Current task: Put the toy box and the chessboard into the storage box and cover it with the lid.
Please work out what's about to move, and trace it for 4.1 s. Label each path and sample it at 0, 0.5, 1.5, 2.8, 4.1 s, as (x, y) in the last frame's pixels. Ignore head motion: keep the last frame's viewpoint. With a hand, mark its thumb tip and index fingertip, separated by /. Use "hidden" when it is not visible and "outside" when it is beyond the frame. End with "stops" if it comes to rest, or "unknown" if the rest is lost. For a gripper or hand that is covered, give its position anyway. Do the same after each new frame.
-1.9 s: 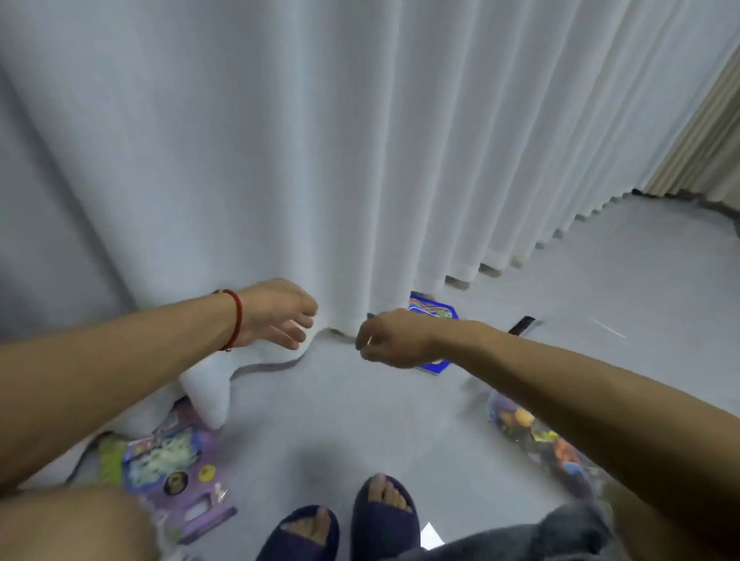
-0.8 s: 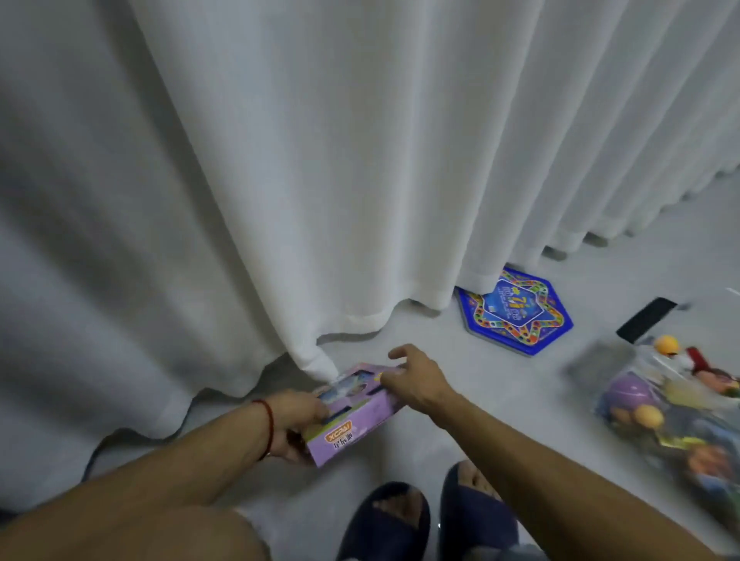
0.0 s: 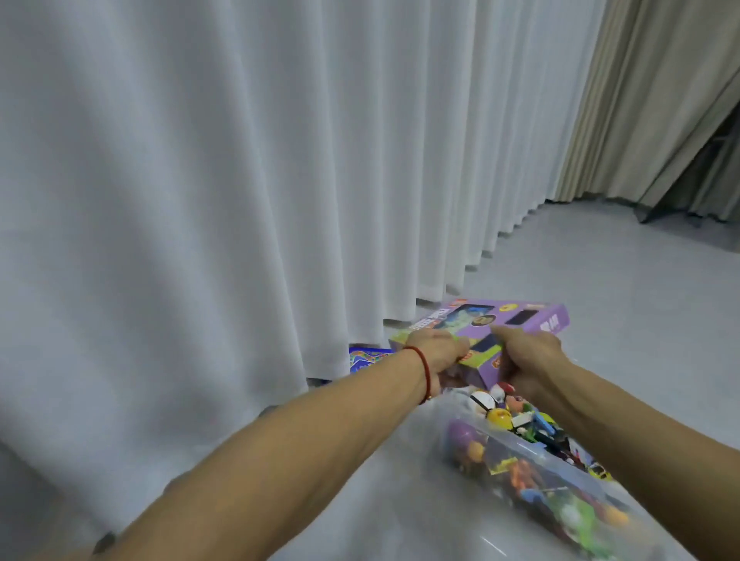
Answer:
purple toy box: (483, 330) (549, 392) (547, 421) (547, 421) hidden
blue hexagonal chessboard: (368, 360) (368, 360) (371, 379) (393, 399) (559, 412)
left hand: (471, 348)/(467, 343) (461, 357)/(459, 353) (371, 401)/(327, 394) (368, 418)/(352, 419) (540, 408)/(523, 411)
right hand: (488, 330)/(506, 335) (592, 366)/(591, 386) (409, 395)/(421, 400) (408, 396)/(424, 401) (626, 430)/(628, 435)

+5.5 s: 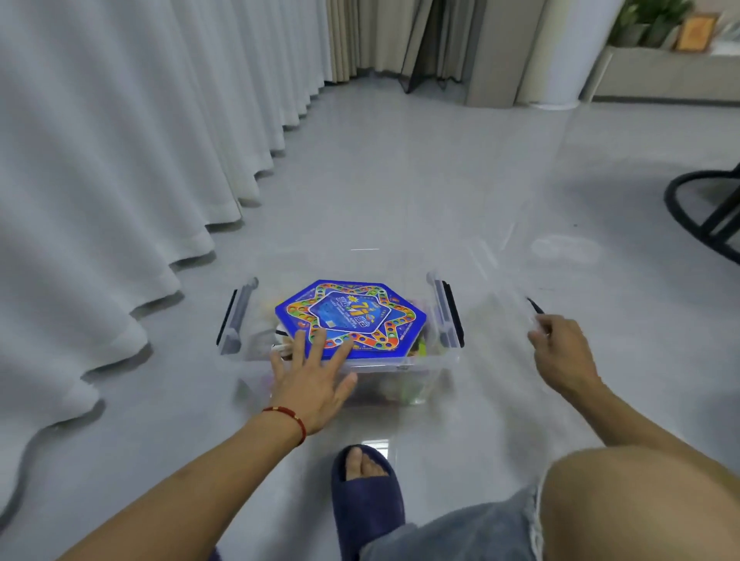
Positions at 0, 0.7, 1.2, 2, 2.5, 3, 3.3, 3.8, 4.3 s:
blue hexagonal chessboard: (351, 317) (351, 317) (351, 317) (351, 317) (344, 328) (237, 294) (13, 375) hidden hidden
clear storage box with toys: (342, 345) (342, 345) (342, 345) (349, 356) (344, 365) (275, 352) (123, 416) outside hidden
clear lid with black handle: (526, 303) (327, 296) (338, 304) (340, 307) (332, 314) (213, 270) outside hidden hidden
left hand: (354, 374)/(348, 338) (251, 323)/(249, 305) (233, 311)/(226, 309) (237, 304)/(220, 325) (227, 336)/(218, 334) outside outside unknown
right hand: (536, 332)/(540, 337) (333, 344)/(329, 335) (431, 311)/(435, 313) (437, 300)/(457, 307) (430, 300)/(441, 300) (376, 224)/(379, 232) (205, 237)/(214, 245) outside unknown

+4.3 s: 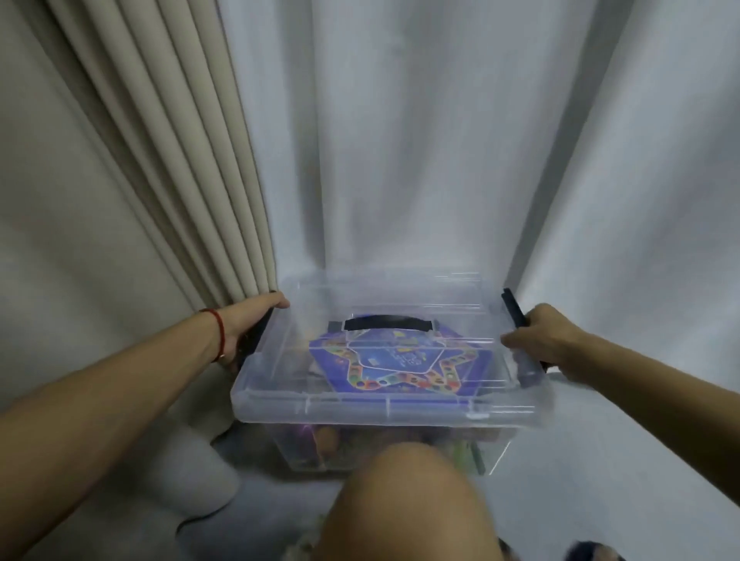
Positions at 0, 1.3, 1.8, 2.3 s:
blue hexagonal chessboard: (400, 359) (303, 436) (288, 421) (287, 429)
clear storage box with toys: (391, 399) (303, 472) (298, 450) (296, 455)
clear lid with black handle: (388, 335) (299, 414) (287, 409) (284, 414)
left hand: (299, 309)/(286, 339) (208, 389)/(210, 407) (188, 380)/(180, 403) (194, 394)/(182, 402)
right hand: (504, 347)/(517, 342) (412, 405)/(423, 397) (382, 399)/(393, 390) (378, 415)/(387, 392)

